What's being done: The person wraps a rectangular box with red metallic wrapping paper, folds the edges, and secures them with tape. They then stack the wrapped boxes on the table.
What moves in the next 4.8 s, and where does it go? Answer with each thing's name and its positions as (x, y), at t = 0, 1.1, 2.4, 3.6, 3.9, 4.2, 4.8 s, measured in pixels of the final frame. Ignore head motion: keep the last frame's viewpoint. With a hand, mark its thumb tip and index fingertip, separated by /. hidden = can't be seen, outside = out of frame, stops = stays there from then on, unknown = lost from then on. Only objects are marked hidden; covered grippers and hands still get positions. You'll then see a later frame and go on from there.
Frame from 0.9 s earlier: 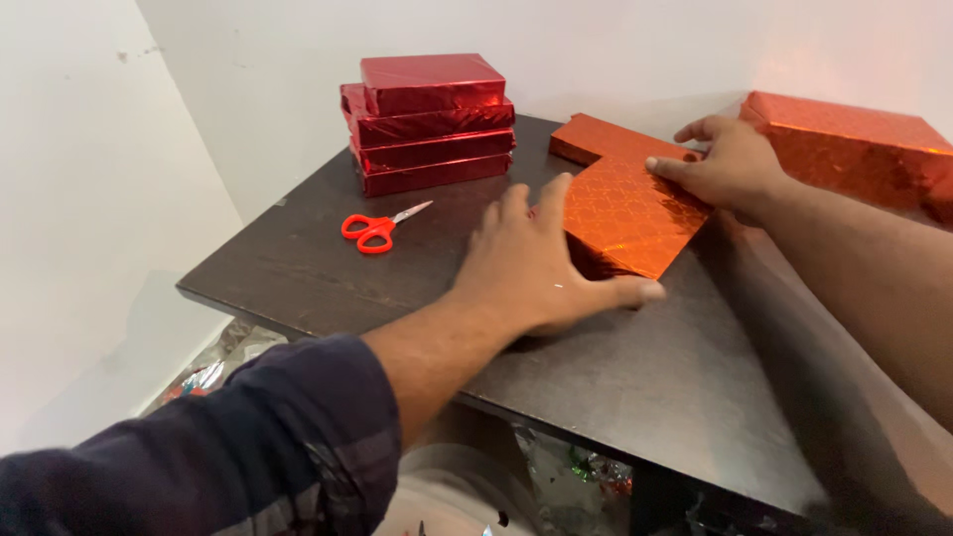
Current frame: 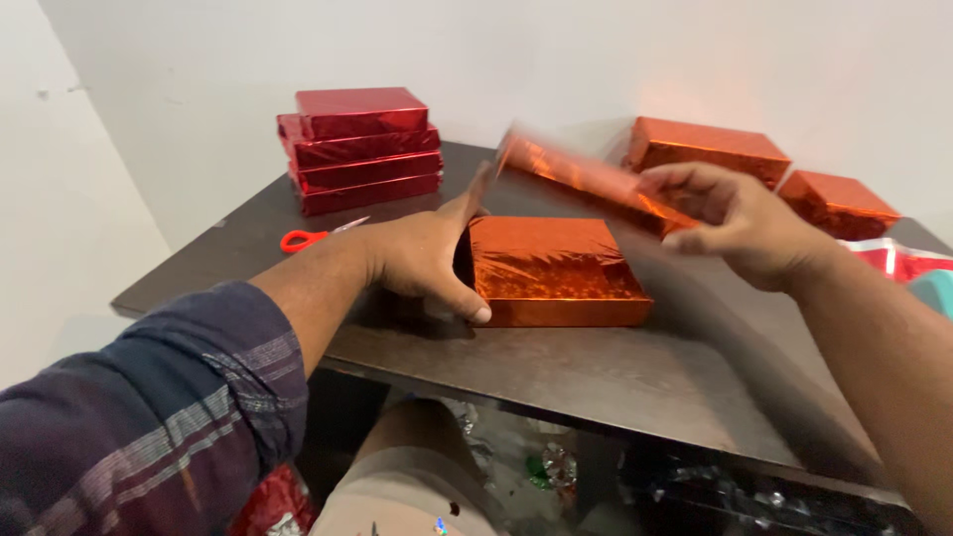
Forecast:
flat orange foil-wrapped box: (596, 185) (553, 173) (562, 165) (696, 98) (631, 104) (617, 111) (632, 106)
flat orange foil-wrapped box: (554, 271) (546, 220) (574, 211) (693, 115) (636, 135) (620, 141) (629, 130)
left hand: (480, 318)/(477, 162) (482, 217)/(444, 173) (544, 247)/(511, 224) (650, 180)/(641, 137) (595, 172)/(561, 143) (582, 173)/(536, 104) (588, 182)/(518, 113)
right hand: (667, 236)/(648, 179) (604, 233)/(671, 165) (656, 168)/(628, 187) (772, 139)/(777, 123) (691, 167)/(717, 138) (667, 170)/(695, 142) (688, 161)/(714, 151)

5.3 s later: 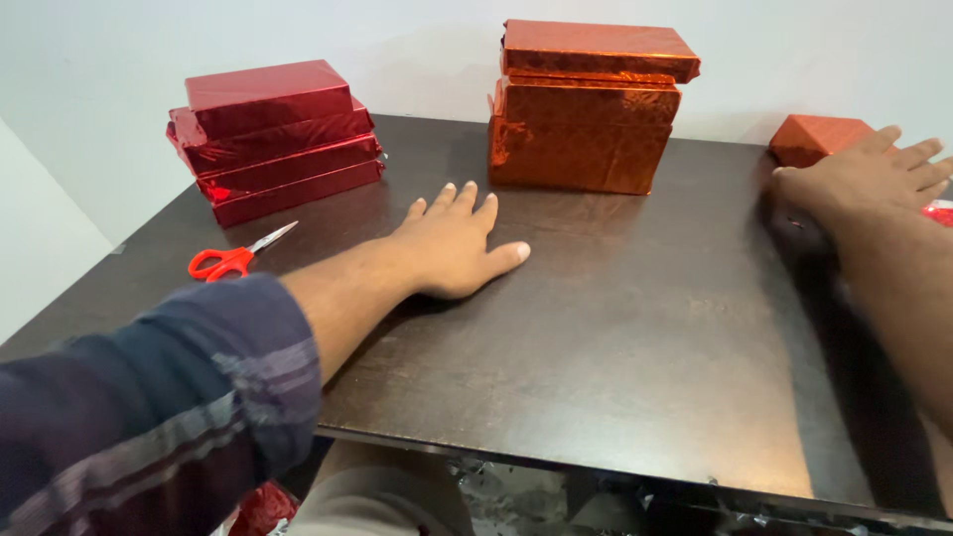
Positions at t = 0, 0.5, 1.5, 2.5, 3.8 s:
large orange foil-wrapped box: (581, 138) (581, 138) (581, 138) (592, 137) (648, 150)
small orange foil-wrapped box: (819, 140) (817, 141) (654, 16) stops
stack of red foil-wrapped boxes: (277, 140) (277, 140) (305, 131) (394, 131) (427, 140)
left hand: (524, 252)/(489, 196) (366, 141)/(325, 87) (279, 203)/(255, 129) (378, 213)/(328, 144) (433, 322)/(395, 247)
right hand: (787, 185)/(894, 146) (798, 162)/(879, 150) (659, 36)/outside (633, 174)/(624, 120) (669, 339)/(703, 272)

